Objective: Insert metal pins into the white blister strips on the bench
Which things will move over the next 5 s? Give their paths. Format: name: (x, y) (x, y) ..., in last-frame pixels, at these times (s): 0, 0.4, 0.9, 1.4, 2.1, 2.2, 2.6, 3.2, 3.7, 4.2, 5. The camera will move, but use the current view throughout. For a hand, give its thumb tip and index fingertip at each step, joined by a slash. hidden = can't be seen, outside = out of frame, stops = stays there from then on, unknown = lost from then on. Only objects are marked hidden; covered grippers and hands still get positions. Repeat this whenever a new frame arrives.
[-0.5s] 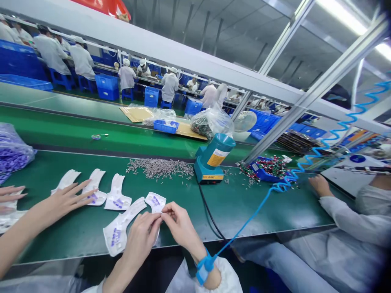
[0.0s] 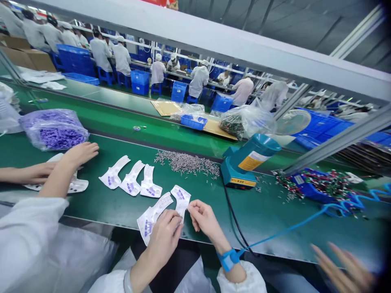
white curved plastic strip with purple buttons: (181, 203) (181, 201) (184, 199) (184, 199) (184, 198) (184, 198) (182, 200) (229, 204) (294, 219) hidden hidden
left hand: (180, 221)/(184, 223) (178, 224)/(182, 223) (176, 226)/(179, 225) (177, 226)/(179, 226) (177, 224)/(179, 224) (177, 223)/(179, 222) (174, 221)/(180, 216) (176, 207)/(175, 200) (161, 210)/(164, 203) stops
right hand: (186, 204)/(189, 210) (180, 205)/(185, 210) (175, 205)/(181, 210) (175, 205)/(180, 210) (176, 203)/(181, 206) (178, 202)/(182, 205) (178, 209)/(187, 208) (237, 216)/(241, 215) (310, 221)/(314, 225) (289, 208)/(294, 209) (230, 206)/(227, 204)

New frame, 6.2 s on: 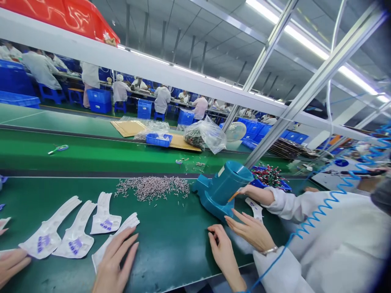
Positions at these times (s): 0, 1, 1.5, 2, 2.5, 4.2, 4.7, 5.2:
teal press machine: (221, 190) (229, 186) (227, 184) (228, 189) stops
left hand: (135, 248)/(139, 235) (197, 175)/(202, 184) (195, 182)/(199, 183) (196, 182)/(200, 183) (190, 190)/(199, 185) (177, 154)/(176, 151) (181, 153)/(181, 151) (189, 160)/(189, 159)
right hand: (212, 231)/(208, 232) (213, 197)/(210, 189) unknown

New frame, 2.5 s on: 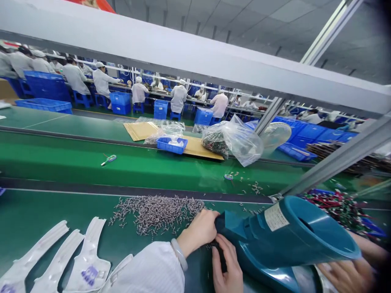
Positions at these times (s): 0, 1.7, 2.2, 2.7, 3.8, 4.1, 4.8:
small green circuit part with wires: (109, 160) (109, 160) (109, 160) (109, 160) (155, 163) (164, 165) (176, 228)
left hand: (210, 224)/(222, 217) (192, 162)/(190, 158) (197, 162)/(197, 159) (208, 173)/(208, 171) (170, 163)/(168, 159) (179, 168)/(178, 164) (170, 284)/(180, 260)

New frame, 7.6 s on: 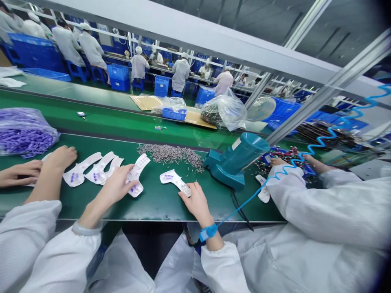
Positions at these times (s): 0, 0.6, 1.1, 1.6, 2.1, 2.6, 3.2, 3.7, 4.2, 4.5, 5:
white curved plastic strip with purple buttons: (175, 180) (140, 176) stops
white curved plastic strip with purple buttons: (136, 176) (170, 181) (167, 185) stops
teal press machine: (235, 161) (235, 161) (235, 161) (235, 161) (235, 160) (240, 156) (234, 150) (236, 147) stops
left hand: (136, 179)/(134, 167) (161, 184)/(167, 182) (157, 201)/(160, 192) (174, 190)/(177, 189) (178, 191)/(182, 191) (173, 187)/(178, 187) (178, 185)/(183, 185) (232, 144)/(231, 142) unknown
right hand: (181, 192)/(184, 188) (197, 182)/(192, 181) (196, 183)/(193, 183) (237, 170)/(253, 166) (234, 156)/(255, 151) (235, 146)/(266, 152) (234, 143)/(257, 143) (240, 153)/(251, 149) (237, 150)/(253, 150) (231, 140)/(258, 146) (228, 150)/(237, 145)

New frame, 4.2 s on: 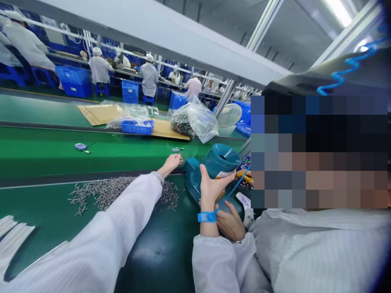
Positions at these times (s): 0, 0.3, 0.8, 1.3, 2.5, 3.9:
white curved plastic strip with purple buttons: (103, 278) (103, 278) (103, 278) (103, 278) (103, 278) (123, 259)
teal press machine: (212, 173) (211, 175) (209, 179) (241, 209) stops
right hand: (212, 177)/(229, 172) (203, 163)/(234, 167) (201, 179)/(210, 169) (177, 207)/(173, 199) (174, 209)/(172, 210) (172, 229)/(168, 229)

